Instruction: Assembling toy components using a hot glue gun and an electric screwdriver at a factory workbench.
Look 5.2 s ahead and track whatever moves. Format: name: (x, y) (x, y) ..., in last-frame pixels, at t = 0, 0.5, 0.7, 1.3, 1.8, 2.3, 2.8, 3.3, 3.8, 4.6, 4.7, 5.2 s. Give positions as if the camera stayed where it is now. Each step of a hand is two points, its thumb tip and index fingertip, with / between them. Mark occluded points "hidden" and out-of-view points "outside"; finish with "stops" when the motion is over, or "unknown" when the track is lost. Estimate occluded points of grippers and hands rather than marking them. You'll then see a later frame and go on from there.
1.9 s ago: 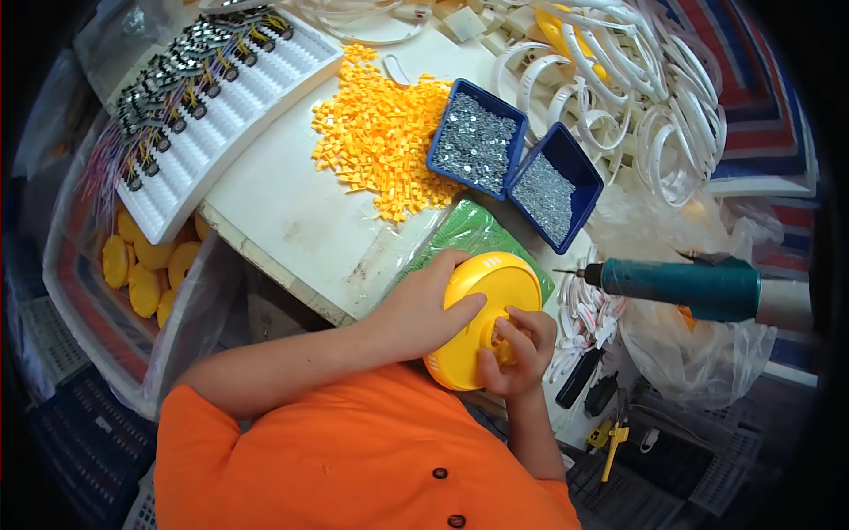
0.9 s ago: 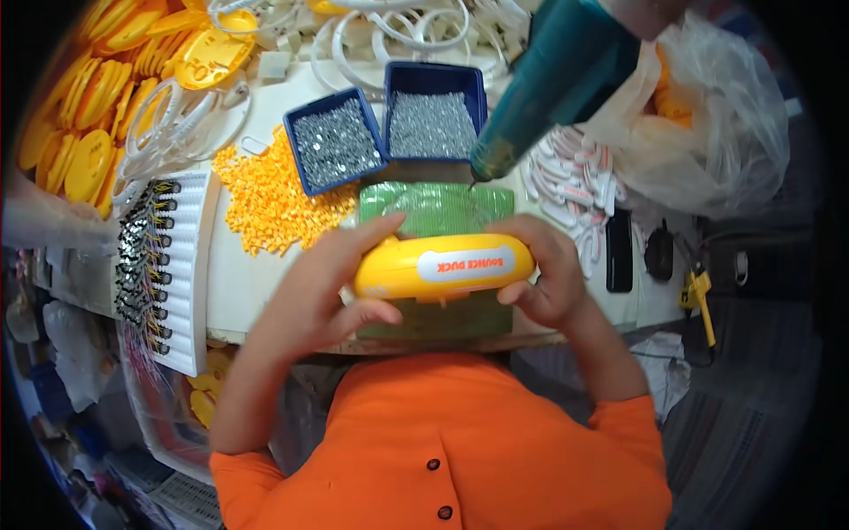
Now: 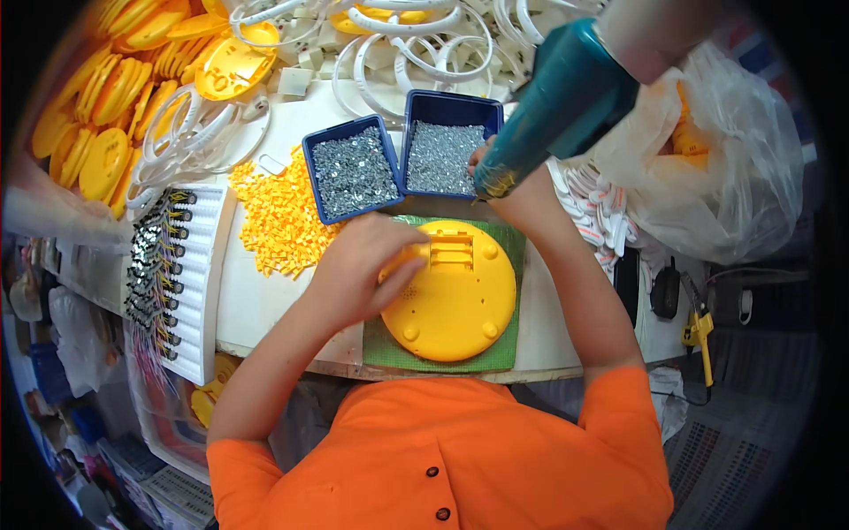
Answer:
left hand: (418, 271)/(423, 244) (429, 164)/(424, 155) (430, 162)/(426, 156) (401, 196)/(396, 190) (402, 304)/(400, 298) (400, 314)/(405, 303) (424, 158)/(421, 149) (421, 159)/(417, 153) (400, 203)/(398, 197) (398, 237)/(405, 229) (401, 224)/(411, 213) (421, 167)/(417, 159)
right hand: (481, 170)/(483, 166) (485, 200)/(490, 193) (492, 257)/(495, 246) (487, 287)/(486, 280) (494, 206)/(493, 199) (463, 159)/(466, 156) (474, 158)/(473, 153) (486, 224)/(487, 222) (491, 238)/(487, 234) (502, 221)/(499, 214) (498, 204)/(495, 198) (467, 169)/(471, 166)

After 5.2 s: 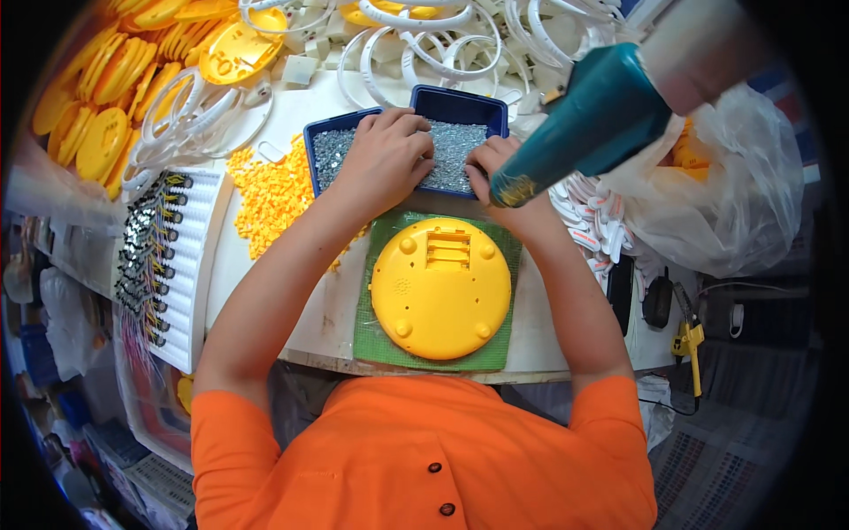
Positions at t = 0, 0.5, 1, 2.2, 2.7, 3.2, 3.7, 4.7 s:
left hand: (425, 163)/(422, 155) (379, 238)/(373, 227) (382, 287)/(379, 280) (376, 252)/(374, 226) (423, 164)/(421, 153) (389, 325)/(392, 314) (404, 355)/(409, 333) (469, 248)/(459, 223)
right hand: (471, 169)/(475, 166) (498, 188)/(497, 181) (530, 277)/(533, 269) (520, 295)/(519, 283) (463, 170)/(464, 158) (488, 179)/(486, 173) (507, 339)/(511, 331) (606, 206)/(534, 100)

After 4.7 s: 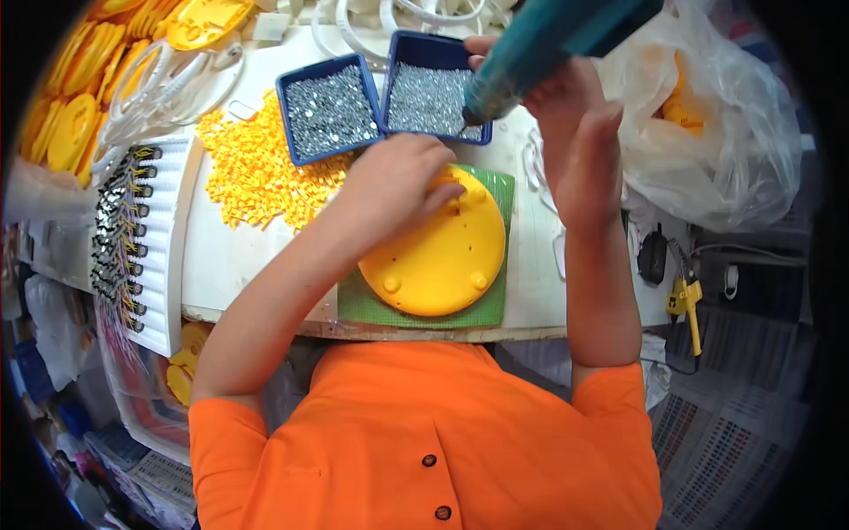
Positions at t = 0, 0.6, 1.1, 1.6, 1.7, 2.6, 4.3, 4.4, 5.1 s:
round yellow toy base with sticker: (432, 241) (429, 248) (431, 253) (431, 254) (433, 255) (403, 250) (430, 243) (431, 244) (432, 256)
teal electric screwdriver: (550, 37) (590, 220) (557, 235) (476, 274) (460, 279) (425, 176) (593, 155) (590, 156) (548, 158)
left hand: (457, 194)/(445, 168) (470, 207)/(444, 180) (461, 212)/(447, 176) (473, 214)/(453, 183) (477, 212)/(455, 186) (401, 240)/(362, 187) (443, 197)/(434, 162) (454, 201)/(445, 165) (481, 216)/(462, 185)
right hand: (619, 126)/(527, 28) (640, 243)/(536, 158) (597, 255)/(491, 200) (545, 292)/(398, 244) (511, 301)/(388, 259) (512, 179)/(345, 155) (635, 202)/(553, 105) (632, 202)/(553, 108) (582, 185)/(510, 124)

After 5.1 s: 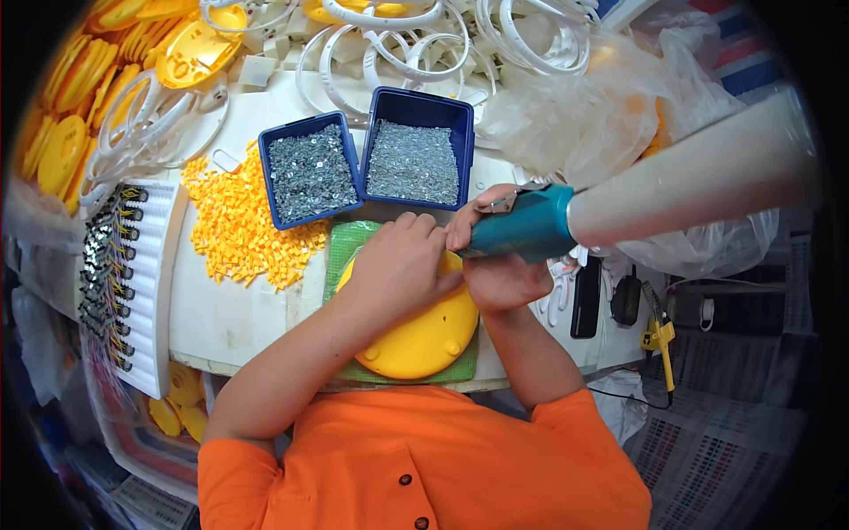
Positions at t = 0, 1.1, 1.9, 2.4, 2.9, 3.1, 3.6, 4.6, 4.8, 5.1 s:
round yellow toy base with sticker: (409, 315) (400, 300) (404, 296) (411, 295) (413, 295) (412, 298) (403, 258) (406, 371) (411, 367) (391, 395)
teal electric screwdriver: (520, 228) (576, 326) (522, 400) (452, 427) (420, 437) (542, 372) (479, 241) stops
left hand: (456, 276)/(438, 245) (470, 324)/(475, 288) (438, 352)/(448, 317) (377, 364)/(394, 319) (378, 349)/(398, 323) (386, 361)/(404, 320) (376, 299)/(366, 240) (371, 411)/(387, 407) (375, 411)/(389, 403) (359, 429)/(334, 363)
right hand: (551, 260)/(484, 195) (594, 358)/(544, 273) (544, 409)/(477, 348) (493, 427)/(400, 357) (467, 468)/(379, 365) (622, 408)/(503, 239) (445, 285)/(477, 218) (462, 348)/(433, 324) (510, 310)/(459, 305) (492, 393)/(476, 309)

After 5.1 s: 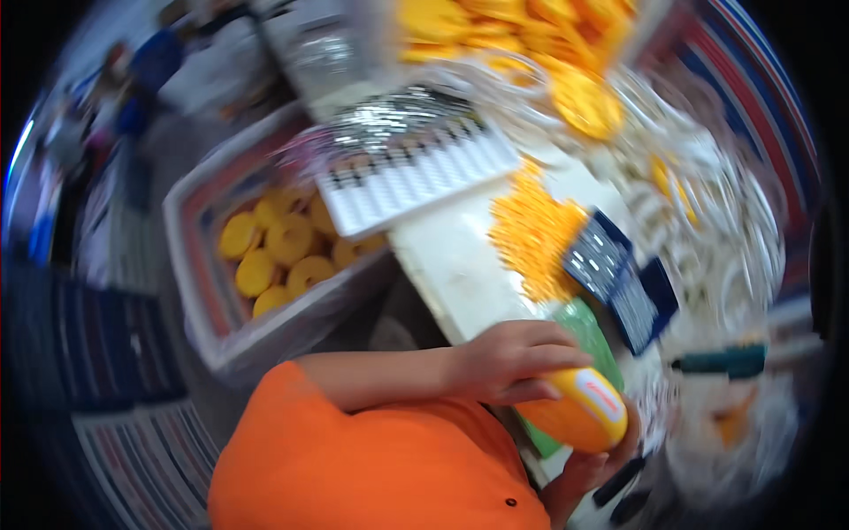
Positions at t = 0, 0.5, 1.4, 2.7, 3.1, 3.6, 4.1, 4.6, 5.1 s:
round yellow toy base with sticker: (573, 405) (278, 277) (281, 247) hidden hidden hidden hidden hidden hidden
yellow round shell half: (585, 103) (585, 103) (585, 103) (568, 97) (570, 256) (532, 381) (543, 387) (561, 382) (561, 382)
small white gearbox: hidden hidden hidden hidden hidden (595, 153) (586, 154) (543, 368) (538, 394)
left hand: (545, 409)/(580, 360) (235, 280)/(246, 274) (315, 238)/(311, 238) (558, 111)/(565, 109) (498, 264)/(518, 271) (588, 178)/(593, 155) (586, 165)/(585, 148) (554, 331)/(545, 357) (543, 380)/(541, 368)
right hand: (605, 450)/(624, 402) (474, 367)/(470, 335) (456, 344)/(457, 318) (524, 354)/(529, 348) (565, 367)/(567, 349) (572, 410)/(585, 401) (580, 418)/(591, 410) (550, 379)/(570, 366) (539, 406)/(554, 402)

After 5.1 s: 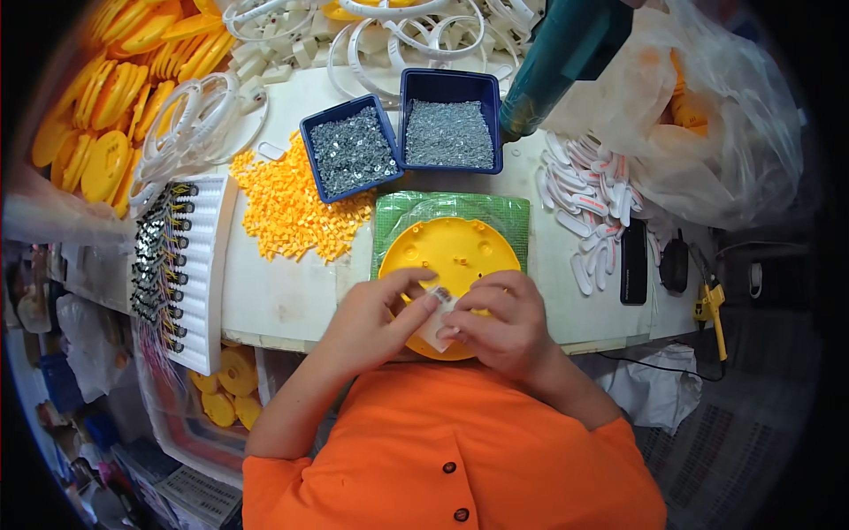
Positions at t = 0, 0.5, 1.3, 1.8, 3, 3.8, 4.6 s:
small white gearbox: (438, 319) (446, 280) stops
left hand: (429, 303)/(425, 287) (433, 309)/(435, 253) (437, 305)/(447, 255) (431, 224)/(435, 191) (421, 114)/(425, 93) (413, 112)/(415, 74) (413, 112)/(414, 75)
right hand: (451, 327)/(452, 319) (454, 290)/(460, 280) (453, 294)/(468, 284) (493, 163)/(498, 159) (459, 110)/(453, 108) (428, 111)/(423, 105) (456, 116)/(446, 111)

